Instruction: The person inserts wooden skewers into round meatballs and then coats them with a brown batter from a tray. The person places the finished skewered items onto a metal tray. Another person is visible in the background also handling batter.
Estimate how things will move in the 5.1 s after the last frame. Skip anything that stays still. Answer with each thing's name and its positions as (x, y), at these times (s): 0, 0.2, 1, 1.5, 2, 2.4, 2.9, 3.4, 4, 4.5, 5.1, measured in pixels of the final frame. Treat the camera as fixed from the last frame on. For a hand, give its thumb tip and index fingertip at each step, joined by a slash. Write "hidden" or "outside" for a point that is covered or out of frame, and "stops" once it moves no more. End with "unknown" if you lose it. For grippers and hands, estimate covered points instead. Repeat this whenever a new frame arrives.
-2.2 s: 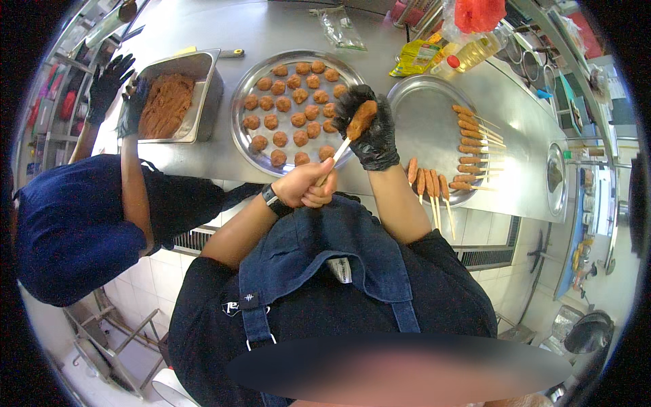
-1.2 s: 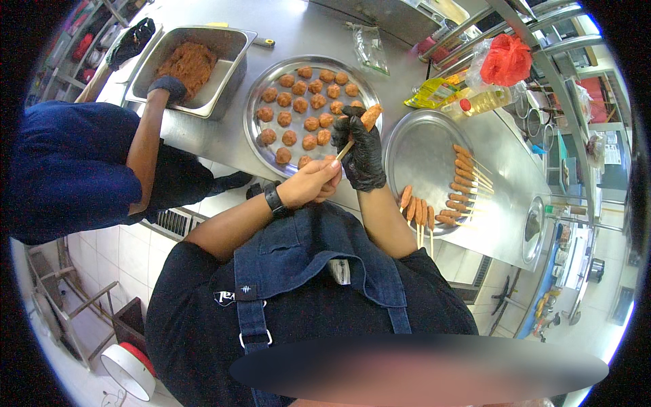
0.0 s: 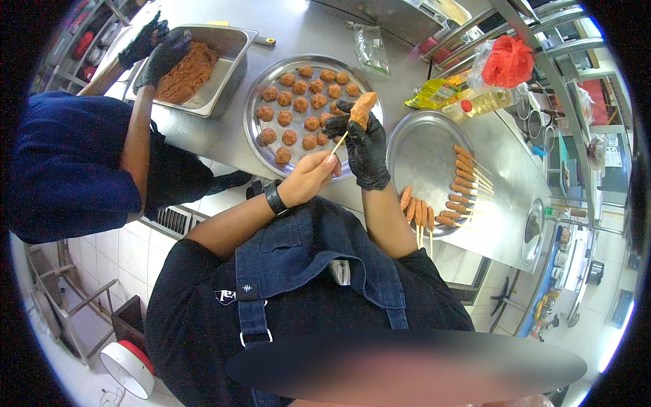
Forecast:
wooden skewer with long shaped meat: (348, 132) (351, 135) (348, 137) (345, 135) (342, 137) (346, 138) (351, 140) (345, 137) (351, 143) (354, 144) (346, 135)
left hand: (334, 157)/(337, 175) (331, 158)/(336, 184) (329, 155)/(332, 181) (328, 153)/(332, 180) (326, 150)/(329, 180) (337, 159)/(336, 172) (332, 156)/(333, 185) (325, 153)/(328, 183) (330, 156)/(330, 186) (328, 156)/(324, 188) (331, 160)/(334, 181)
right hand: (347, 122)/(341, 109) (354, 131)/(341, 108) (361, 106)/(350, 100) (339, 125)/(338, 114) (358, 115)/(346, 105) (375, 100)/(360, 88) (365, 104)/(358, 106) (341, 120)/(335, 111) (384, 94)/(369, 101) (398, 89)/(378, 85) (350, 110)/(356, 88)

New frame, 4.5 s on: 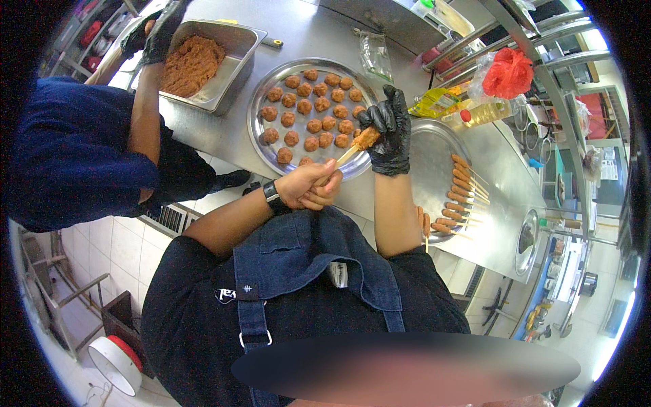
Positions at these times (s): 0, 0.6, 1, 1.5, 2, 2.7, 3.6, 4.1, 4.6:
wooden skewer with long shaped meat: (357, 147) (350, 138) (346, 134) (342, 133) (346, 129) (353, 130) (343, 127) (351, 134) (351, 138)
left hand: (331, 157)/(326, 188) (333, 161)/(335, 183) (329, 153)/(332, 180) (319, 146)/(312, 177) (332, 154)/(335, 177) (339, 155)/(337, 175) (331, 152)/(333, 171) (331, 153)/(328, 161) (335, 159)/(334, 159)
right hand: (402, 95)/(383, 91) (355, 113)/(361, 93) (344, 127)/(350, 104) (346, 124)/(341, 113) (347, 119)/(343, 106) (369, 97)/(363, 105) (350, 107)/(345, 98) (397, 112)/(367, 93) (390, 111)/(366, 94)

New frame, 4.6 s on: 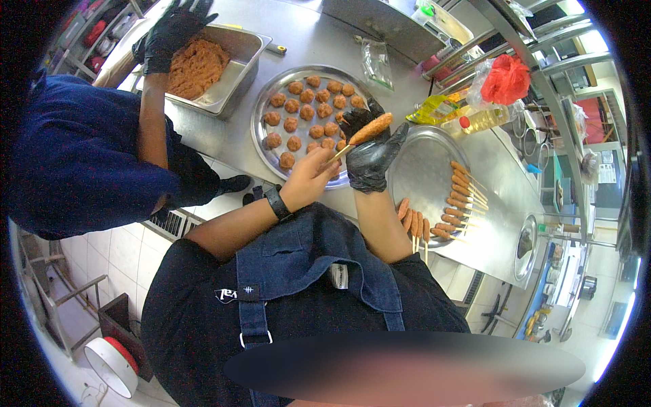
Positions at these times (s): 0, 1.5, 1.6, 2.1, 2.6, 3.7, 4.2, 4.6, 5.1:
left hand: (337, 164)/(336, 164) (334, 158)/(345, 171) (333, 157)/(345, 168) (335, 160)/(338, 151) (334, 159)/(339, 139) (337, 158)/(341, 155) (337, 161)/(340, 156) (338, 168)/(341, 167) (337, 167)/(347, 176)
right hand: (392, 117)/(368, 100) (344, 126)/(343, 111) (342, 128)/(342, 113) (404, 112)/(369, 91) (406, 115)/(372, 94) (403, 109)/(372, 91) (373, 110)/(361, 97) (386, 108)/(373, 101) (402, 109)/(385, 98)

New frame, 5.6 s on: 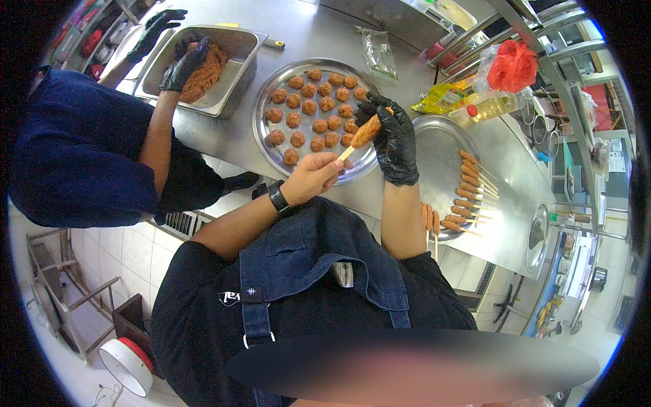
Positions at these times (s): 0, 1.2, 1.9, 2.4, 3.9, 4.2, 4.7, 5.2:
wooden skewer with long shaped meat: (356, 143) (360, 150) (365, 151) (363, 145) (432, 198) (431, 212) (465, 247) (465, 247)
left hand: (340, 160)/(349, 166) (343, 170)/(355, 178) (348, 176)/(353, 182) (346, 169)/(343, 177) (382, 206)/(385, 209) (396, 218)/(395, 222) (389, 227)/(382, 231) (391, 184)/(387, 185)
right hand: (383, 108)/(371, 98) (402, 110)/(394, 96) (424, 109)/(407, 97) (423, 117)/(393, 93) (490, 226)/(487, 212) (487, 252)/(486, 241) (482, 270)/(481, 260) (468, 244)/(471, 245)

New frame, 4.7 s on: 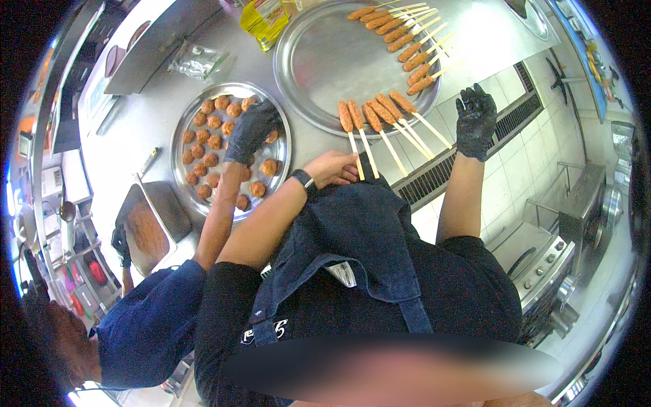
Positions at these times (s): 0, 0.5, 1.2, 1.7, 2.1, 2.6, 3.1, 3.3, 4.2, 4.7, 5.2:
round metal tray of meat skewers: (356, 67) (357, 67) (361, 71) (367, 71) (371, 71) (369, 70) (376, 66) (381, 67) (362, 70) stops
flat wooden skewer: hidden hidden hidden (477, 79) (499, 130) (517, 135) (516, 96) (511, 95) (238, 160) (216, 187) (219, 168)
brown meatball: hidden (259, 126) (259, 126) (259, 126) (259, 126) (259, 126) (259, 126) (259, 126) (259, 126) (259, 130) (228, 138)
left hand: (356, 156)/(358, 163) (319, 122)/(320, 125) (337, 134)/(337, 137) (360, 135)/(371, 141) (399, 144)/(409, 149) (319, 120)/(323, 125) (333, 109)/(337, 112) (351, 114)/(355, 118) (251, 182)/(267, 186) (232, 209)/(246, 208) (232, 193)/(246, 196)
right hand: (487, 98)/(476, 87) (457, 77)/(461, 73) (449, 67)/(454, 67) (472, 96)/(477, 94) (490, 146)/(494, 145) (505, 154)/(508, 152) (503, 128)/(505, 125) (496, 129)/(499, 126) (288, 139)/(286, 130) (255, 132)/(252, 125) (217, 127)/(211, 129)

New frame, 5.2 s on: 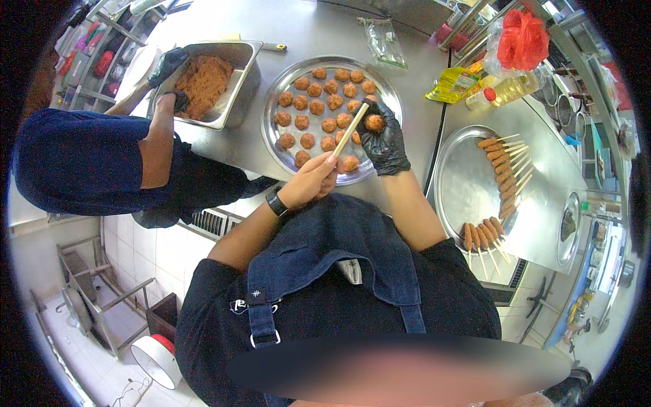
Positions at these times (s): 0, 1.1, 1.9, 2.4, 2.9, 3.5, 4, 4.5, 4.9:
flat wooden skewer: (349, 132) (352, 148) (352, 150) (349, 151) (345, 146) (343, 143) (349, 148) (362, 149) (397, 171)
brown meatball: (374, 123) (371, 122) (369, 120) (364, 118) (357, 114) (354, 115) (365, 119) (378, 121) (412, 144)
left hand: (335, 158)/(340, 172) (344, 159)/(347, 177) (342, 164)/(346, 185) (342, 163)/(346, 185) (336, 158)/(340, 183) (335, 160)/(332, 184) (339, 165)/(335, 188) (351, 166)/(346, 193) (383, 179)/(376, 209)
right hand: (378, 108)/(368, 101) (378, 94)/(360, 105) (361, 101)/(353, 102) (347, 124)/(353, 108) (339, 129)/(341, 110) (354, 103)/(341, 98) (380, 83)/(358, 82) (403, 103)/(370, 91) (424, 131)/(401, 118)

